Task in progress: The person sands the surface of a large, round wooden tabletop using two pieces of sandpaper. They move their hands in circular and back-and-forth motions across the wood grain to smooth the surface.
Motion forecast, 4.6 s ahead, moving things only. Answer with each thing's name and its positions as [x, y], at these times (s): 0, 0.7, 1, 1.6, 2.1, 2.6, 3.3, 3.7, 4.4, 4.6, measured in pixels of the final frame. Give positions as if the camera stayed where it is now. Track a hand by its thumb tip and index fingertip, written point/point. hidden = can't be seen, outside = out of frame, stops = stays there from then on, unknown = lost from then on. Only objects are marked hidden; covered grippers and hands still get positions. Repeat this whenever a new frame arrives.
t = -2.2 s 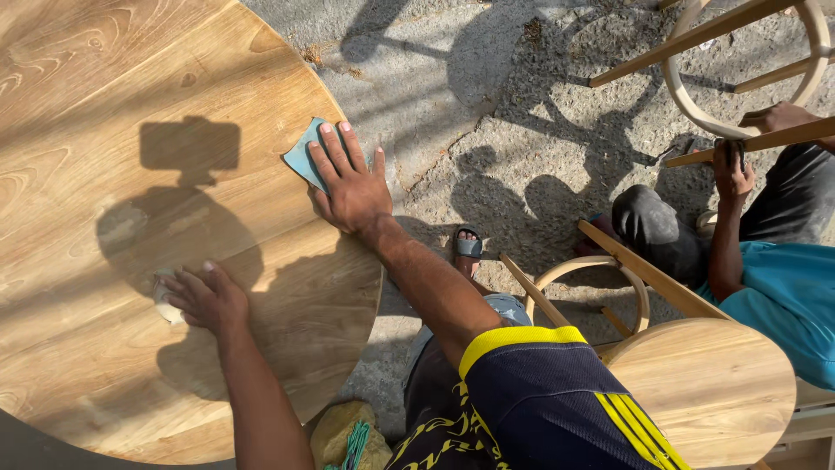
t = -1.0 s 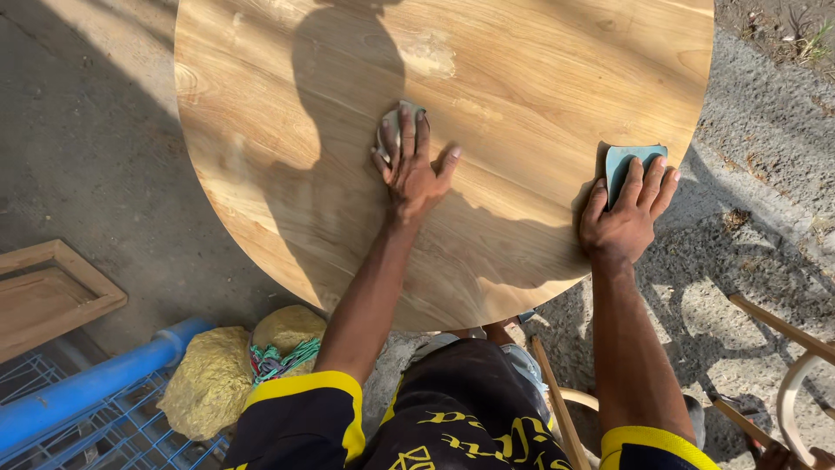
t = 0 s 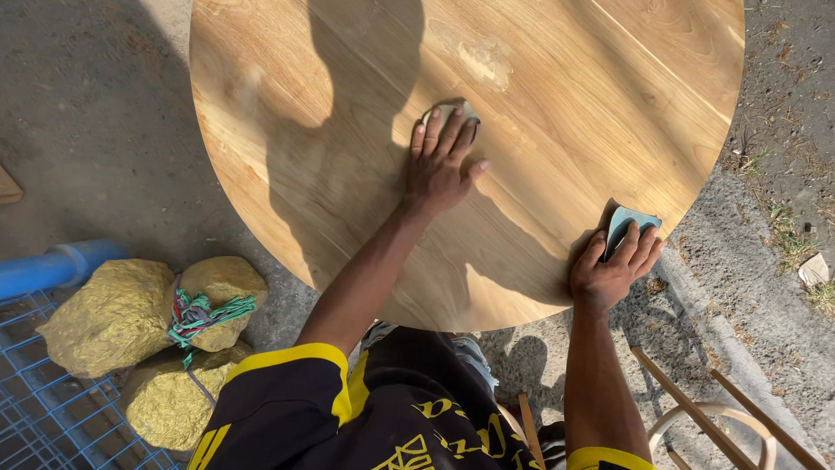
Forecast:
blue sandpaper: [630, 230] [627, 229] [691, 165] [665, 116] [658, 113] [655, 109] [659, 109] [659, 109] [656, 102] [663, 88]
worn beige sandpaper: [450, 123] [427, 109] [524, 242] [533, 238] [565, 258] [545, 241] [599, 269] [564, 202] [536, 162] [534, 163]
left hand: [486, 168]/[472, 127] [476, 132]/[445, 98] [575, 266]/[536, 228] [593, 243]/[546, 221] [623, 254]/[574, 244] [605, 237]/[553, 225] [655, 257]/[603, 248] [627, 197]/[571, 186] [600, 149]/[539, 143] [593, 144]/[535, 138]
right hand: [601, 235]/[637, 221] [608, 237]/[632, 222] [666, 167]/[691, 141] [645, 138]/[664, 110] [644, 141]/[659, 103] [645, 140]/[657, 100] [645, 140]/[657, 100] [645, 139]/[657, 99] [642, 130]/[657, 89] [635, 114]/[664, 70]

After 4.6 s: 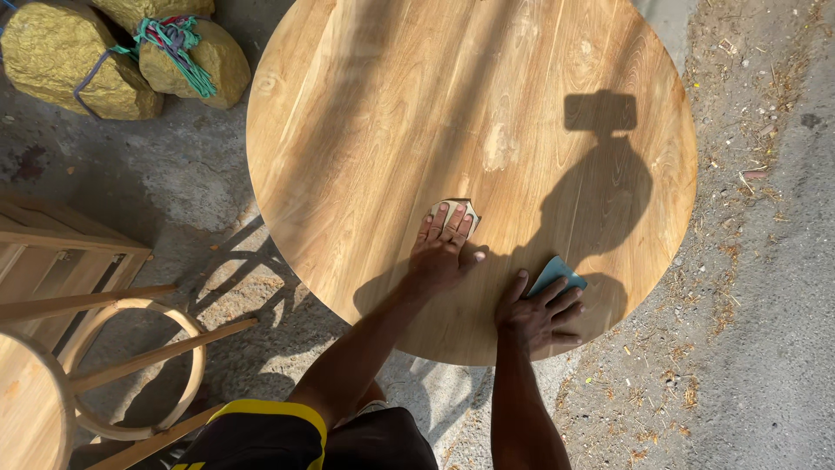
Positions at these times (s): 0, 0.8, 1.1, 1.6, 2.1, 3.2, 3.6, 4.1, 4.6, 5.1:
worn beige sandpaper: [453, 218] [461, 163] [445, 211] [443, 217] [451, 219] [460, 235] [475, 162] [471, 153] [458, 167] [447, 219]
left hand: [490, 251]/[472, 210] [493, 197]/[473, 163] [479, 249]/[459, 207] [478, 251]/[457, 209] [488, 256]/[466, 212] [488, 272]/[468, 233] [508, 198]/[480, 159] [493, 190]/[476, 155] [490, 205]/[472, 171] [479, 258]/[466, 217]
right hand: [527, 267]/[569, 275] [526, 263]/[569, 271] [526, 267]/[565, 275] [525, 269]/[565, 276] [526, 268]/[566, 275] [543, 272]/[578, 276] [536, 273]/[574, 276] [537, 272]/[577, 276] [527, 263]/[569, 269] [526, 262]/[569, 268]

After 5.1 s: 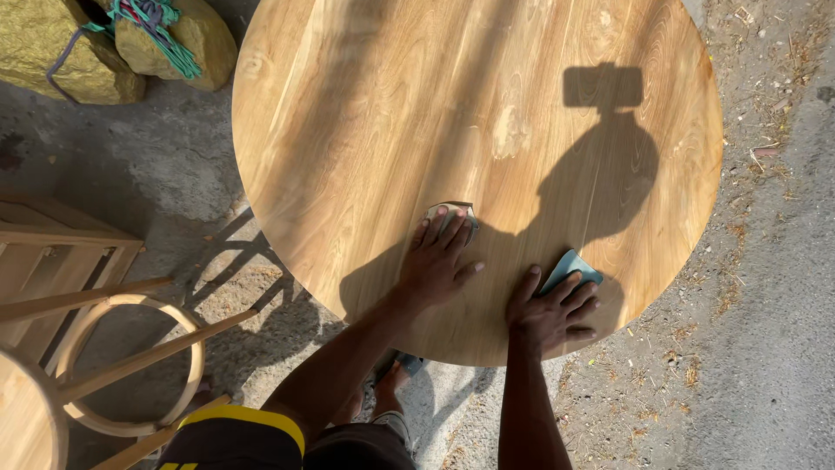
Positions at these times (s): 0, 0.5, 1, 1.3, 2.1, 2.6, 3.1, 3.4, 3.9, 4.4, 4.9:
worn beige sandpaper: [450, 222] [452, 241] [469, 174] [466, 209] [512, 104] [511, 133] [504, 168] [521, 115] [521, 134] [473, 240] [465, 219]
left hand: [484, 264]/[471, 219] [484, 287]/[472, 239] [501, 221]/[484, 178] [497, 253]/[484, 210] [548, 140]/[527, 108] [545, 173]/[528, 135] [541, 209]/[525, 167] [563, 152]/[541, 118] [556, 170]/[538, 137] [507, 277]/[495, 235] [496, 263]/[481, 219]

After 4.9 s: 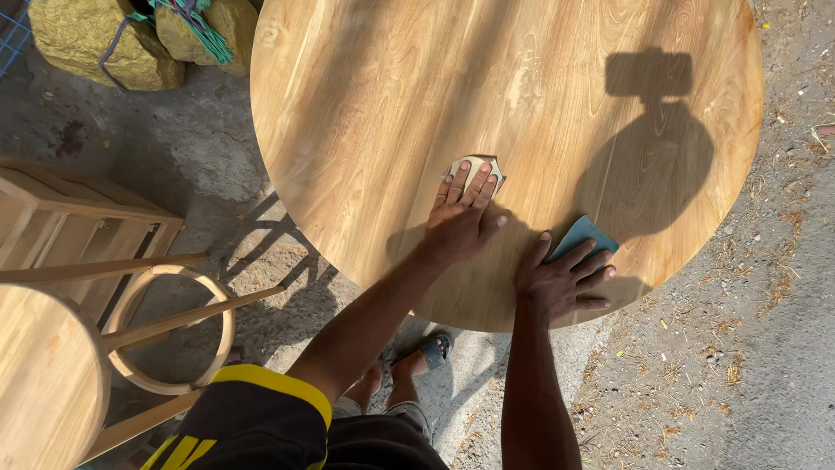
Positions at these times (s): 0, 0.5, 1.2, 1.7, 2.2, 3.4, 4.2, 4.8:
blue sandpaper: [583, 240] [583, 235] [579, 235] [582, 238] [582, 232] [577, 237] [576, 244] [564, 253]
worn beige sandpaper: [475, 176] [478, 146] [502, 80] [502, 131] [495, 134] [487, 173] [445, 273] [297, 218]
left hand: [506, 220]/[492, 176] [511, 193]/[495, 155] [548, 99]/[521, 74] [537, 175]/[518, 128] [532, 187]/[519, 133] [510, 229]/[508, 186] [454, 307]/[463, 285] [302, 243]/[316, 230]
right hand: [547, 233]/[593, 242] [547, 231]/[593, 239] [544, 231]/[591, 238] [544, 234]/[589, 241] [547, 229]/[590, 238] [540, 232]/[586, 240] [555, 250]/[577, 241] [549, 259]/[563, 247]

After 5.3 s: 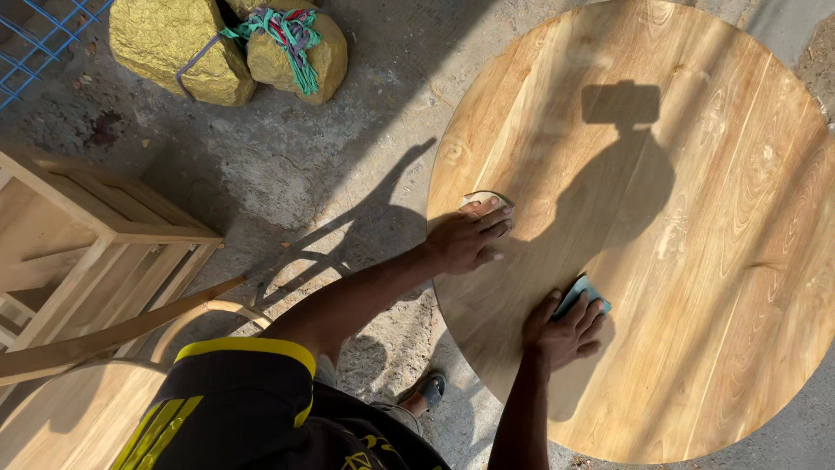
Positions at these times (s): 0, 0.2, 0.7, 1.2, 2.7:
blue sandpaper: [582, 296] [582, 296] [590, 295] [596, 300] [598, 309]
worn beige sandpaper: [485, 206] [504, 154] [515, 121] [490, 144] [540, 51]
left hand: [504, 255]/[507, 222] [524, 202]/[527, 166] [537, 164]/[537, 135] [512, 187]/[514, 154] [555, 93]/[559, 69]
right hand: [556, 293]/[586, 292] [558, 291]/[587, 291] [562, 291]/[593, 292] [570, 296]/[600, 299] [582, 294]/[605, 314]

